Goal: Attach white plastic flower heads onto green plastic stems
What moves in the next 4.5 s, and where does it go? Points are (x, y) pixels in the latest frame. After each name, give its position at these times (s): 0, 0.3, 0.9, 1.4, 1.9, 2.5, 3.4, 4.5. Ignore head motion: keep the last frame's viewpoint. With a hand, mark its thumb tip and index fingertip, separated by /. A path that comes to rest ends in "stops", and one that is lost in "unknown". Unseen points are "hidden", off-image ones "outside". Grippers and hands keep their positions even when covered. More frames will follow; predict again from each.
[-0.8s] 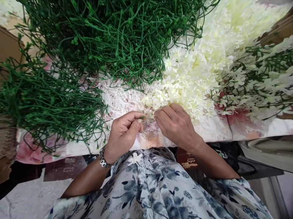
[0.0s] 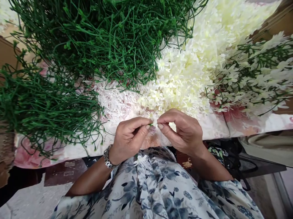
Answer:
left hand: (148, 126)/(153, 125) (148, 125)/(154, 124) (149, 126)/(154, 126) (149, 126)/(155, 128) (148, 127)/(154, 128) (146, 126)/(150, 132) (148, 125)/(152, 129) (146, 126)/(146, 135)

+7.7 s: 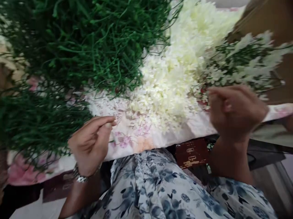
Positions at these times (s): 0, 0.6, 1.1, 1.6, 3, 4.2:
green plastic stem: hidden (95, 145) (103, 142) (80, 141) (118, 134) (124, 136)
left hand: (106, 128)/(113, 117) (84, 137)/(89, 131) (95, 143)/(100, 144) (88, 138)/(89, 138) (108, 137)/(115, 137) (112, 152)/(120, 144)
right hand: (210, 98)/(206, 88) (139, 128)/(139, 131) (141, 135)/(139, 136) (143, 134)/(139, 134) (132, 145)/(123, 142) (137, 149)/(125, 150)

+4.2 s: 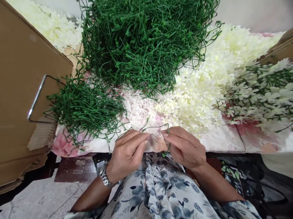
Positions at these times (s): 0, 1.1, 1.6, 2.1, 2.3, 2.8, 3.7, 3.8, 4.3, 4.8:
green plastic stem: (158, 128) (147, 131) (155, 130) (160, 134) (159, 136) (163, 137) (166, 136) stops
white plastic flower head: hidden hidden (162, 130) (165, 137) (172, 137) (167, 136) (168, 135) (168, 135) (171, 133) (171, 134)
left hand: (144, 140)/(152, 134) (147, 131)/(149, 129) (158, 132)/(159, 130) (162, 136)/(163, 137) (161, 137)/(165, 136) (160, 141)/(166, 140) (162, 136)/(164, 142) (162, 136)/(163, 143) (165, 134)/(169, 138) (165, 135)/(162, 143)
right hand: (167, 142)/(163, 138) (177, 131)/(171, 129) (167, 132)/(165, 133) (169, 138)/(165, 138) (176, 139)/(173, 139) (172, 140)/(169, 140) (173, 135)/(170, 138) (172, 136)/(170, 138) (176, 135)/(172, 135) (176, 137)/(173, 138)

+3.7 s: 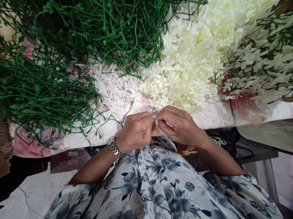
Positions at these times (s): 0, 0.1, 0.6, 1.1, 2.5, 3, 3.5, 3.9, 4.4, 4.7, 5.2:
green plastic stem: (153, 122) (153, 122) (154, 121) (155, 122) (138, 130) (127, 118) (131, 118) (141, 125) (146, 128) stops
white plastic flower head: (156, 121) (155, 121) (159, 119) (158, 121) (127, 129) (115, 124) (118, 122) (124, 134) (139, 141) (142, 143) (146, 142)
white plastic flower head: hidden hidden hidden hidden hidden hidden (147, 114) (149, 124) (150, 124) (151, 124) (150, 122)
left hand: (148, 123)/(150, 130) (148, 124)/(150, 131) (151, 121)/(156, 125) (151, 122)/(148, 131) (141, 129)/(145, 129) (129, 119)/(129, 118) (133, 119)/(135, 117) (142, 126)/(145, 124) (143, 129)/(151, 127) (144, 128)/(150, 129) (148, 128)/(150, 128)
right hand: (161, 121)/(158, 124) (160, 122)/(158, 125) (164, 121)/(160, 121) (164, 123)/(160, 124) (151, 135)/(144, 130) (138, 97)/(138, 99) (154, 114)/(149, 115) (158, 127)/(149, 127) (158, 126)/(152, 126) (157, 126)/(153, 127) (155, 123)/(152, 124)

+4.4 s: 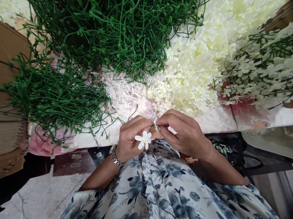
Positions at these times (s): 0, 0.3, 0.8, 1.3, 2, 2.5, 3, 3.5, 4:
white plastic flower head: (144, 140) (147, 143) (150, 141) (142, 121) (149, 125) (147, 128) (149, 121) (151, 119) (151, 118)
left hand: (149, 129)/(155, 127) (149, 129)/(154, 129) (153, 128)/(155, 128) (153, 124)/(153, 129) (154, 127)/(153, 132) (153, 128)/(155, 133) (151, 124)/(150, 132) (148, 125)/(150, 131) (149, 124)/(147, 130)
right hand: (162, 127)/(157, 126) (161, 127)/(158, 127) (159, 124)/(156, 124) (165, 127)/(160, 122) (165, 127)/(161, 125) (162, 127)/(159, 127) (161, 122)/(157, 124) stops

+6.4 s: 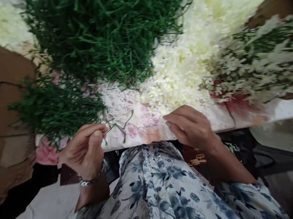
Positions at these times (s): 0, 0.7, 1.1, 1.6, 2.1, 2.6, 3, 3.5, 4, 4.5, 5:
green plastic stem: (120, 126) (117, 129) (122, 133) (129, 132) (121, 129) (122, 130) (130, 131) (137, 121) (146, 116) (145, 122) (145, 129)
white plastic flower head: hidden hidden hidden hidden hidden hidden hidden (149, 111) (157, 111) (153, 119) (151, 123)
right hand: (171, 124)/(165, 122) (136, 129)/(133, 131) (138, 144)/(133, 143) (158, 117)/(154, 117) (131, 109)/(132, 112) (148, 124)/(148, 125) (145, 119)/(145, 120) (169, 107)/(170, 105) (167, 114)/(165, 112) (158, 118)/(158, 118) (157, 125)/(152, 125)

